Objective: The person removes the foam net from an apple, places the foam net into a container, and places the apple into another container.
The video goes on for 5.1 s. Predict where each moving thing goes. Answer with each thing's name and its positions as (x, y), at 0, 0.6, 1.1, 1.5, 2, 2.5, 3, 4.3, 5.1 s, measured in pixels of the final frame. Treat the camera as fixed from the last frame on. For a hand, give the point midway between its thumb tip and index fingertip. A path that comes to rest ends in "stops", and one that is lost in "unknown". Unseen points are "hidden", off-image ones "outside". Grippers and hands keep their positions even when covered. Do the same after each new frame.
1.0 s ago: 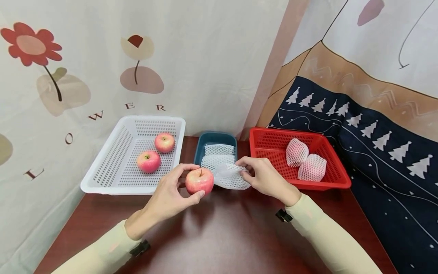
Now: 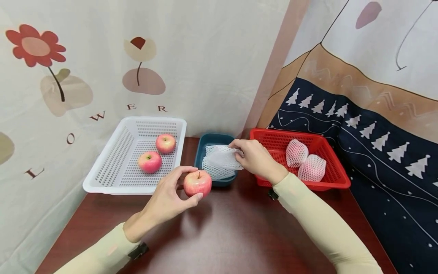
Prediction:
pink-yellow apple: (198, 184) (197, 185) (198, 184) (199, 185) (200, 184) (200, 183) (198, 180) (185, 160) (168, 147)
white foam net: (223, 158) (217, 147) (214, 145) (209, 153) (213, 154) (213, 154) (213, 153) (219, 154) (219, 154)
left hand: (193, 183) (192, 184) (194, 183) (194, 184) (196, 183) (195, 182) (193, 179) (180, 159) (163, 146)
right hand: (225, 151) (218, 140) (212, 140) (207, 158) (208, 165) (209, 164) (207, 165) (211, 168) (230, 164)

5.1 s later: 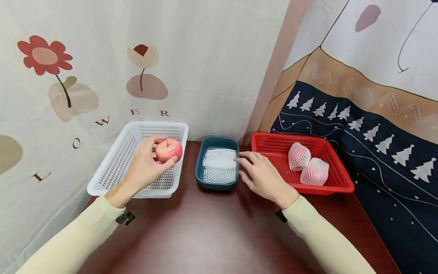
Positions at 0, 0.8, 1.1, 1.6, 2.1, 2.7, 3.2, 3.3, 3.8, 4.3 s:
pink-yellow apple: (169, 151) (157, 136) (154, 133) (153, 132) (153, 134) (152, 140) (151, 144) (151, 144) (147, 149) (147, 149)
left hand: (165, 150) (152, 135) (149, 132) (145, 131) (145, 134) (142, 142) (142, 146) (142, 147) (141, 142) (153, 143)
right hand: (231, 167) (248, 164) (252, 164) (261, 161) (272, 159) (277, 157) (284, 156) (285, 156) (288, 154) (292, 151)

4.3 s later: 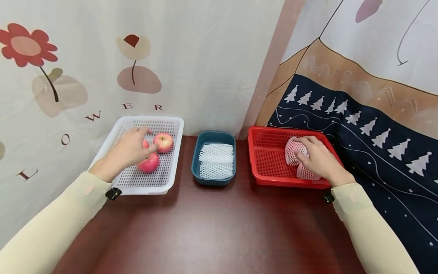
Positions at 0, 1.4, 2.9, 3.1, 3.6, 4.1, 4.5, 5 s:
left hand: (147, 140) (177, 160) (206, 170) (209, 172) (217, 174) (227, 177) (236, 179) (248, 176)

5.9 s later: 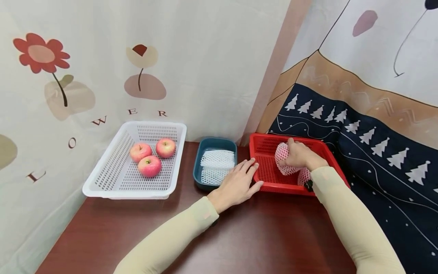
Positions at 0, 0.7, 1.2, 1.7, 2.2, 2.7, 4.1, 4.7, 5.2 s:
red apple: (285, 156) (281, 158) (281, 158) (278, 160) (278, 162) (277, 166) (257, 183) (245, 193) (238, 200)
white foam net: (284, 158) (281, 159) (280, 160) (277, 162) (278, 164) (277, 167) (257, 184) (245, 194) (238, 200)
right hand: (278, 152) (273, 156) (273, 158) (271, 161) (271, 163) (270, 166) (248, 183) (235, 194) (229, 198)

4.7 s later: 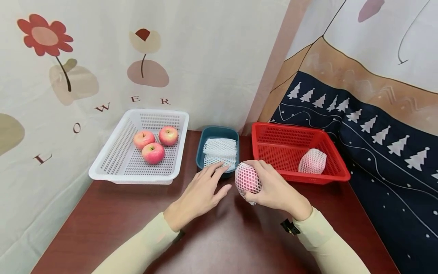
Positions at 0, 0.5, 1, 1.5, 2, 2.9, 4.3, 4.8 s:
red apple: (248, 180) (241, 186) (235, 190) (229, 193) (226, 192) (222, 193) (226, 181) (221, 181)
white foam net: (248, 180) (241, 187) (235, 191) (229, 193) (228, 192) (222, 193) (228, 180) (229, 182)
left hand: (223, 178) (219, 181) (215, 181) (210, 183) (208, 182) (205, 182) (209, 177) (213, 181)
right hand: (238, 180) (232, 184) (227, 190) (222, 192) (222, 191) (213, 195) (218, 182) (218, 179)

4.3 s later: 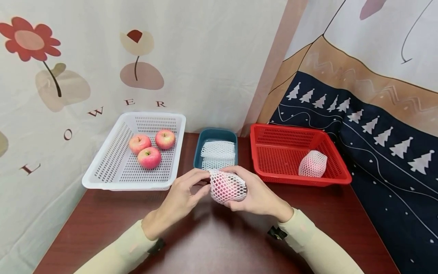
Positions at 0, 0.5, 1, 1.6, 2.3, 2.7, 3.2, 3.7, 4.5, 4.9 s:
red apple: (224, 187) (220, 188) (218, 186) (217, 180) (215, 174) (212, 173) (210, 169) (204, 169) (200, 171) (199, 171)
white foam net: (227, 186) (227, 188) (228, 187) (230, 182) (232, 176) (231, 174) (233, 171) (232, 165) (231, 147) (225, 141)
left hand: (207, 184) (211, 187) (212, 187) (213, 180) (212, 174) (210, 174) (206, 169) (200, 168) (196, 171) (195, 172)
right hand: (216, 188) (216, 185) (217, 186) (220, 181) (223, 175) (226, 174) (233, 171) (238, 165) (236, 146) (230, 140)

